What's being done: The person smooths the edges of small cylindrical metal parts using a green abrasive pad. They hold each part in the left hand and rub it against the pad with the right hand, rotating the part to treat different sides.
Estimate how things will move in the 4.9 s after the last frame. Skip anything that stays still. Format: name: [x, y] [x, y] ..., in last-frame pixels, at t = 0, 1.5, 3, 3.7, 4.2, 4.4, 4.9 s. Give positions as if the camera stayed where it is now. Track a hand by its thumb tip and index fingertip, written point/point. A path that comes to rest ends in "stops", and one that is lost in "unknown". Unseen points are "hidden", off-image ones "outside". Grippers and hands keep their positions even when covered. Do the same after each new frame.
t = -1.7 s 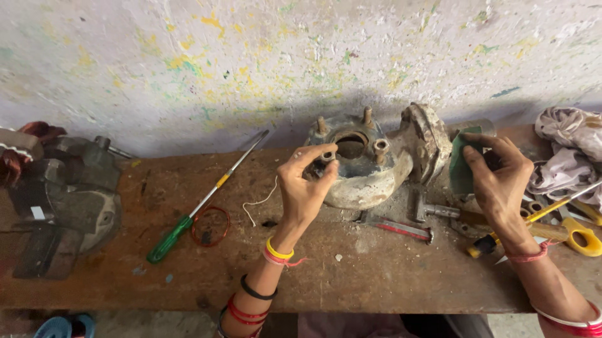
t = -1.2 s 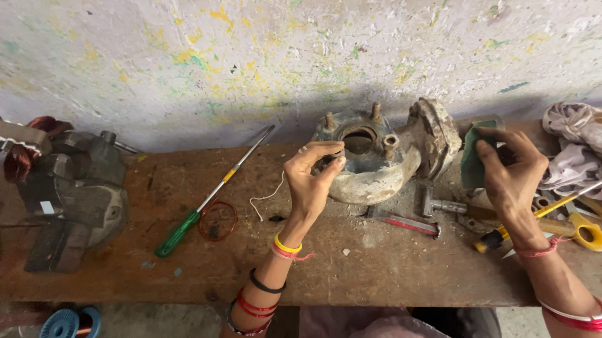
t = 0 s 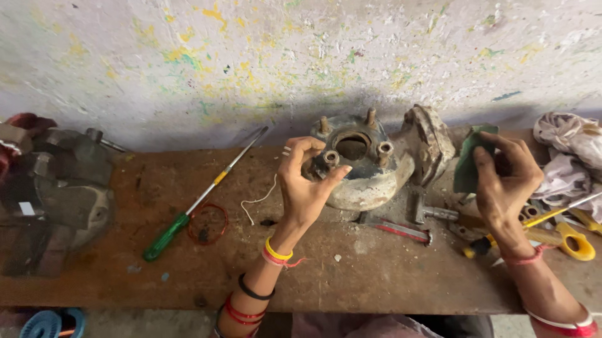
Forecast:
green abrasive pad: [469, 160] [403, 124] stops
left hand: [338, 165]/[323, 147] [334, 163]/[307, 130] [337, 167]/[311, 132] [335, 166]/[312, 133] [336, 166]/[312, 134] [336, 166]/[315, 134] [336, 166]/[318, 136]
right hand: [478, 149]/[482, 138] [408, 112]/[402, 102] stops

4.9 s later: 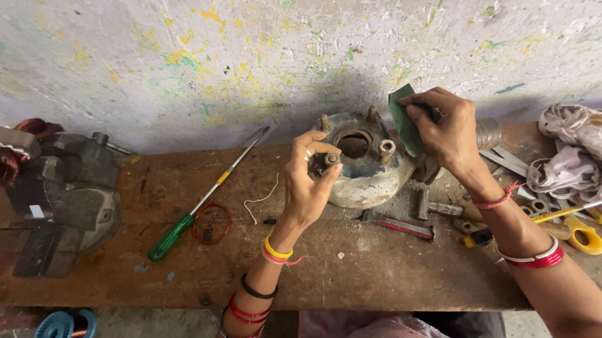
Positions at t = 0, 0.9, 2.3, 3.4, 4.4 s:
green abrasive pad: [405, 121] [406, 121] [405, 122] [405, 120] [502, 160]
left hand: [338, 163]/[320, 133] [342, 165]/[319, 133] [339, 163]/[313, 126] [335, 166]/[317, 126] [339, 164]/[333, 149]
right hand: [411, 108]/[405, 98] [412, 109]/[407, 99] [411, 109]/[406, 100] [413, 107]/[407, 99] [507, 139]/[512, 123]

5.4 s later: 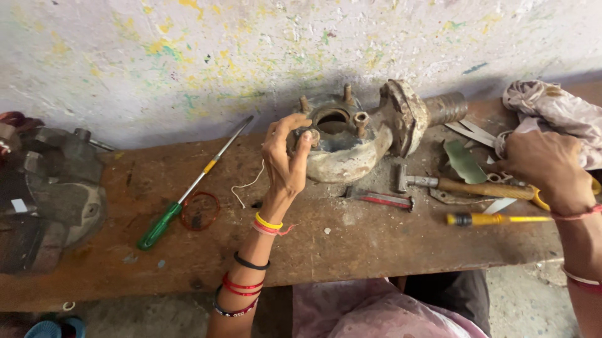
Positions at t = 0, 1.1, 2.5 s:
green abrasive pad: [464, 161] [464, 161] [468, 118]
shiny metal hex nut: hidden [359, 140] [340, 145]
left hand: [308, 132]/[303, 118] [349, 155]/[332, 129] [347, 151]/[339, 132]
right hand: [486, 170]/[510, 164] [367, 142]/[370, 133] [476, 120]/[483, 113]

